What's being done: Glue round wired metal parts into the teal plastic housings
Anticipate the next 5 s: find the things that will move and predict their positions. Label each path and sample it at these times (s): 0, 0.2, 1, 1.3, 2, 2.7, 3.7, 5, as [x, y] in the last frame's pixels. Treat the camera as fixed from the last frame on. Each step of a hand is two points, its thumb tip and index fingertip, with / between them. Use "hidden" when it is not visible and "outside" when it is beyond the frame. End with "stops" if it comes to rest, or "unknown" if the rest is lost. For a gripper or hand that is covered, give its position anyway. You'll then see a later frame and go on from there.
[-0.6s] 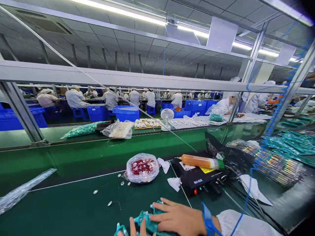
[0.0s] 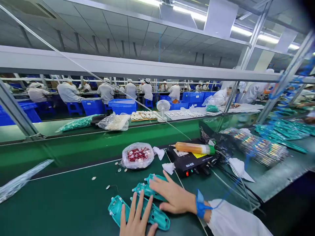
crumpled white tissue: [169, 168] [169, 168] [169, 168] [169, 168] [169, 168] [169, 167] [168, 145] [164, 164]
teal plastic housing: [121, 213] [119, 213] [130, 227] [130, 227] [130, 227] hidden hidden hidden
left hand: [154, 219]/[153, 197] [147, 212]/[144, 189] [125, 205]/[125, 186] [123, 207]/[126, 189] [127, 208]/[133, 191] [167, 166]/[164, 163] [167, 145]/[164, 144] [154, 163]/[159, 162]
right hand: [159, 212]/[149, 186] [171, 185]/[163, 167] [207, 178]/[206, 182] [207, 182]/[206, 184] [201, 143]/[196, 146] [201, 148]/[199, 154] [204, 145]/[199, 151] [203, 148]/[200, 144]

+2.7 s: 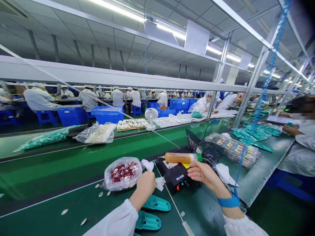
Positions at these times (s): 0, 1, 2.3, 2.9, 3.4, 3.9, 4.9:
amber glue syringe with green cap: [182, 158] [182, 157] [182, 157] [183, 158] [218, 157] [198, 153] [191, 159]
crumpled white tissue: [159, 183] [157, 158] [153, 183] [154, 185] stops
crumpled white tissue: [148, 165] [148, 165] [148, 165] [148, 165] [148, 165] [150, 166] [163, 171]
left hand: [157, 182]/[154, 179] [157, 158]/[154, 156] [144, 180]/[150, 178] [190, 157]/[188, 153] [194, 162]/[196, 150] [150, 162]/[148, 163] [160, 165]/[159, 168]
right hand: [191, 159]/[189, 166] [193, 156]/[189, 162] [193, 158]/[190, 154] [192, 164]/[187, 168] [216, 150]/[217, 147] [206, 144]/[205, 144] [202, 150]/[199, 149]

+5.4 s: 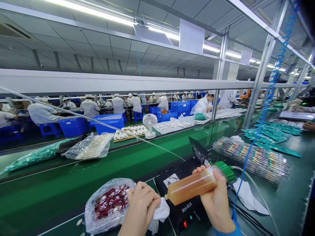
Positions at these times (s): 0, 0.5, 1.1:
amber glue syringe with green cap: [199, 184] [213, 184] [231, 184]
crumpled white tissue: [161, 210] [147, 201] outside
left hand: [157, 198]/[160, 206] [143, 187]/[148, 189] outside

